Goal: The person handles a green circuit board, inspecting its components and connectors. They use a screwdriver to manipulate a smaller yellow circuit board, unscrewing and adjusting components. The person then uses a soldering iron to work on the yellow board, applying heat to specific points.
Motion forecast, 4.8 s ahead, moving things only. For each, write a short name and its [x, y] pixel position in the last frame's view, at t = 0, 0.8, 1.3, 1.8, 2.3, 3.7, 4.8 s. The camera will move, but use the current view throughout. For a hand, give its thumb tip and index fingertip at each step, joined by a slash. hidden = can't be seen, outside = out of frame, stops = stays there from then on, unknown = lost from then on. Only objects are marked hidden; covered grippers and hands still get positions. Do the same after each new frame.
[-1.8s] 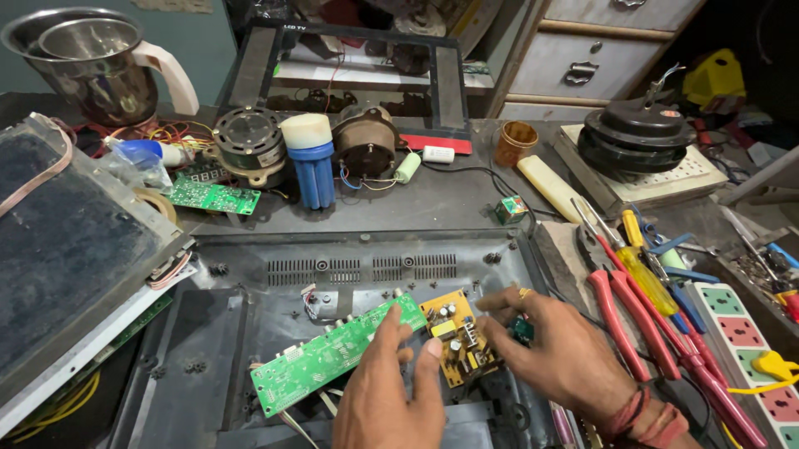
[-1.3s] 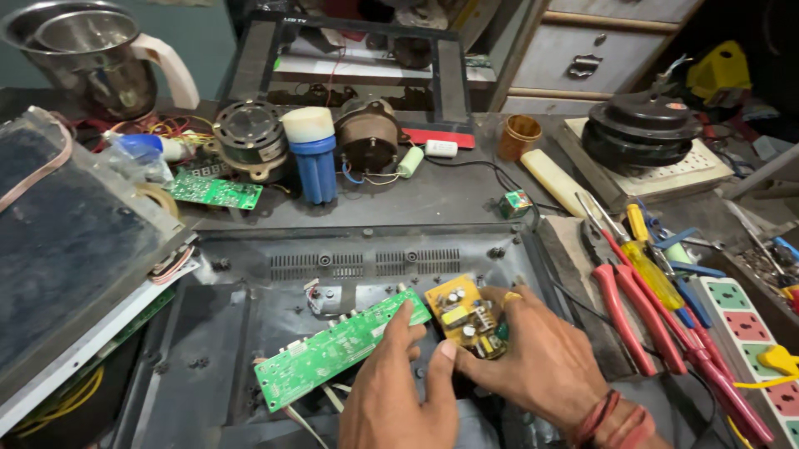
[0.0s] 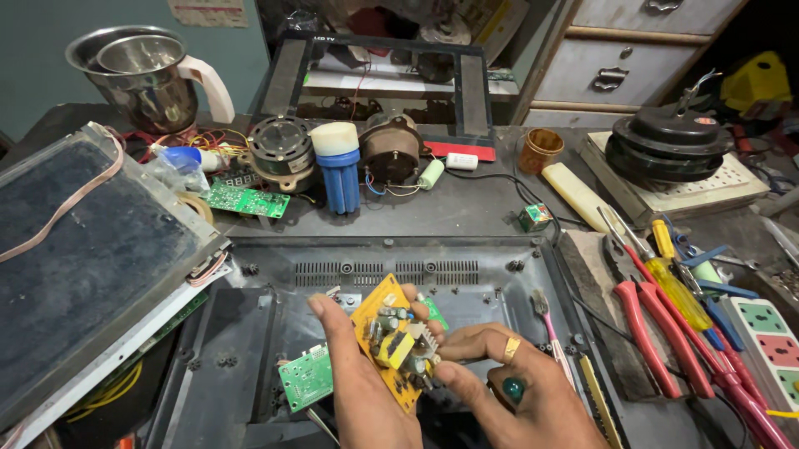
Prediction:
small yellow and green circuit board: [396, 342] [354, 339] [380, 354] [444, 303] [444, 300] [446, 304] [449, 309]
black cable with white connector: [471, 369] [490, 379] [499, 367] stops
left hand: [313, 305]/[406, 290] [257, 289]/[375, 293] [285, 295]/[397, 297] [390, 286]/[414, 290] [391, 286]/[415, 293] [383, 278]/[417, 295] [381, 277]/[418, 299]
right hand: [442, 374]/[438, 355] [487, 346]/[485, 343] [453, 392]/[449, 336] [504, 309]/[481, 337] [506, 302]/[479, 340] [504, 299]/[485, 338] [507, 301]/[491, 339]

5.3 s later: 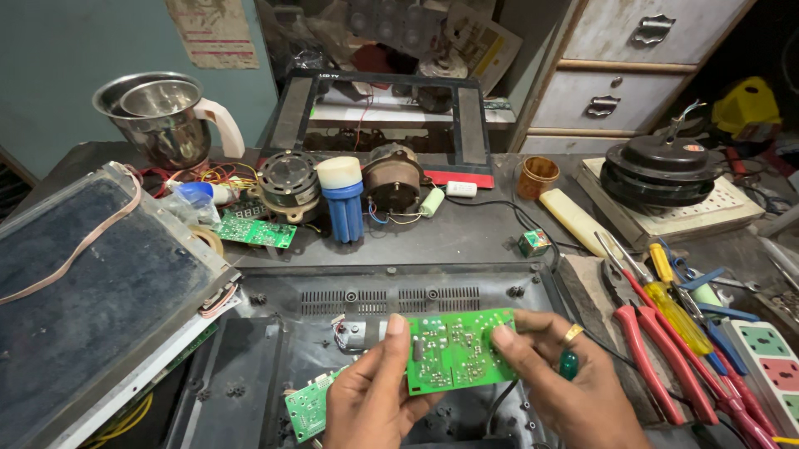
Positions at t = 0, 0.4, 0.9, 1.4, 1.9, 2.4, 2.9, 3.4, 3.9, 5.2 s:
small yellow and green circuit board: [461, 352] [463, 351] [462, 355] [460, 360] [458, 373] [439, 395] [435, 392] [431, 389] [423, 395] [420, 401]
red-handled pliers: [645, 332] [645, 332] [645, 332] [645, 332] [645, 332] [645, 332] [645, 332] [645, 332] [645, 332] [676, 327]
left hand: [397, 319]/[434, 337] [431, 342]/[420, 324] [429, 355]/[404, 319] [420, 365]/[403, 317] [424, 373]/[402, 339] [417, 400]/[396, 378] unknown
right hand: [511, 339]/[503, 339] [504, 341]/[507, 336] [501, 344]/[505, 338] [494, 347]/[506, 351] [490, 353]/[495, 352] [537, 340]/[536, 293] outside outside outside outside

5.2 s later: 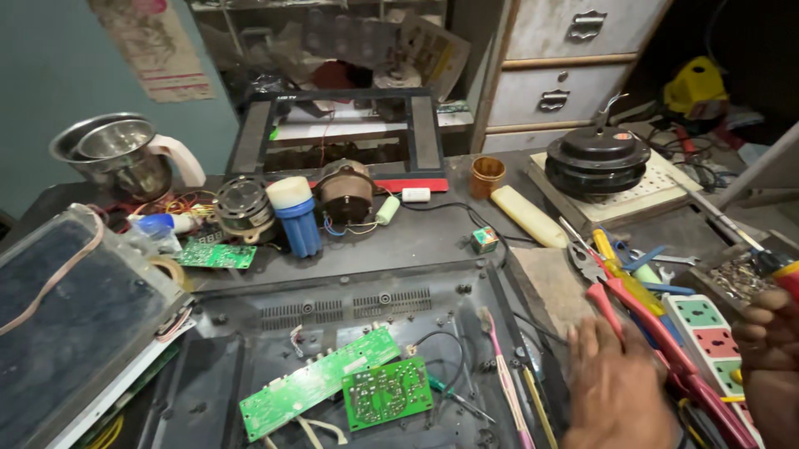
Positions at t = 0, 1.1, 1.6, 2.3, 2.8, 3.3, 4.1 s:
small yellow and green circuit board: [387, 393] [400, 381] [400, 387] [409, 403] stops
yellow and red soldering iron: [777, 268] [622, 366] [612, 358] [561, 371] [519, 415] [501, 421] [478, 439]
left hand: [651, 373]/[622, 334] [372, 423]/[357, 356] [379, 391]/[364, 362] [393, 424]/[367, 378] [395, 423]/[366, 384] [393, 426]/[363, 387] [396, 426]/[357, 388]
right hand: [794, 306]/[776, 305] [601, 347]/[609, 341] [595, 345]/[603, 338] [572, 359]/[574, 353] [524, 409]/[530, 403] [499, 411]/[507, 408] [477, 429]/[481, 422]

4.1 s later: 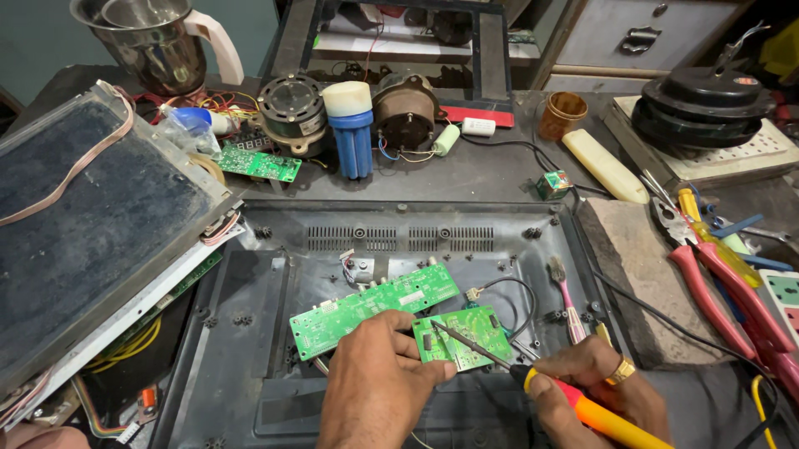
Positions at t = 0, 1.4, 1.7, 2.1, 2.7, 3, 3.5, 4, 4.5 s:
yellow and red soldering iron: [557, 390] [550, 398] [547, 399] [547, 403] [533, 410] [532, 409] [531, 407] [526, 415] [521, 420]
right hand: [543, 380]/[547, 373] [537, 384]/[543, 376] [537, 387]/[543, 380] [536, 388]/[540, 381] [518, 397]/[526, 395] [523, 393]/[529, 390] [519, 396]/[526, 391] [513, 403]/[522, 395] [506, 408]/[517, 394]

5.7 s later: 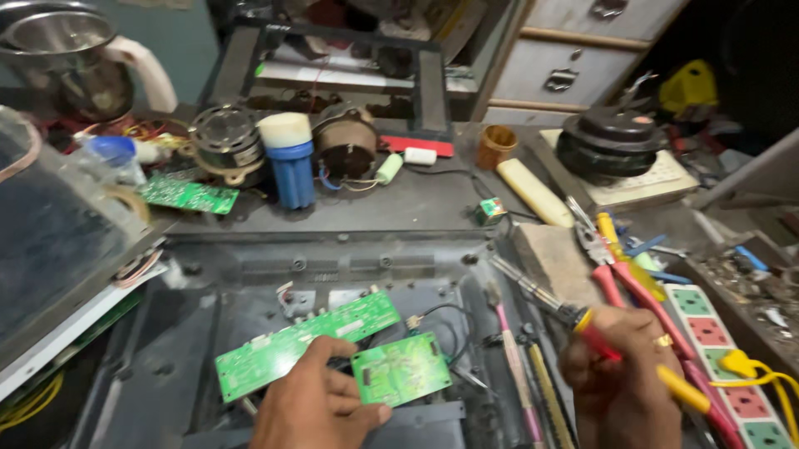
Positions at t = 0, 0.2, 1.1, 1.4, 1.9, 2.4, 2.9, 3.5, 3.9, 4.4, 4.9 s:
yellow and red soldering iron: [597, 334] [719, 293] [792, 314] [793, 321] [778, 312] [778, 312] [778, 312] hidden hidden hidden hidden
green-handled screwdriver: [462, 373] [462, 373] [462, 373] [462, 373] [462, 367] [526, 350] [501, 334] [437, 392] stops
right hand: [609, 325]/[608, 345] [747, 290]/[710, 296] outside/[785, 288] outside/[778, 286] [464, 378]/[471, 365] [551, 376]/[555, 396] [514, 361]/[510, 371] [400, 389]/[395, 366] stops

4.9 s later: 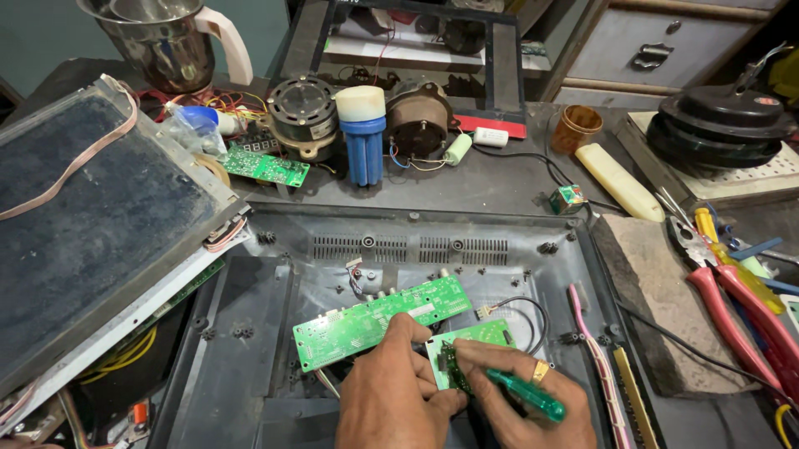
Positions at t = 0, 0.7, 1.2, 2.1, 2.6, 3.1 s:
green-handled screwdriver: [507, 384] [511, 388] [512, 381] [511, 377] [527, 374] [514, 380]
right hand: [469, 376]/[466, 352] [469, 378]/[465, 356] [472, 371]/[466, 346] [474, 370]/[469, 349] [486, 368]/[480, 344] [476, 373]/[471, 348]

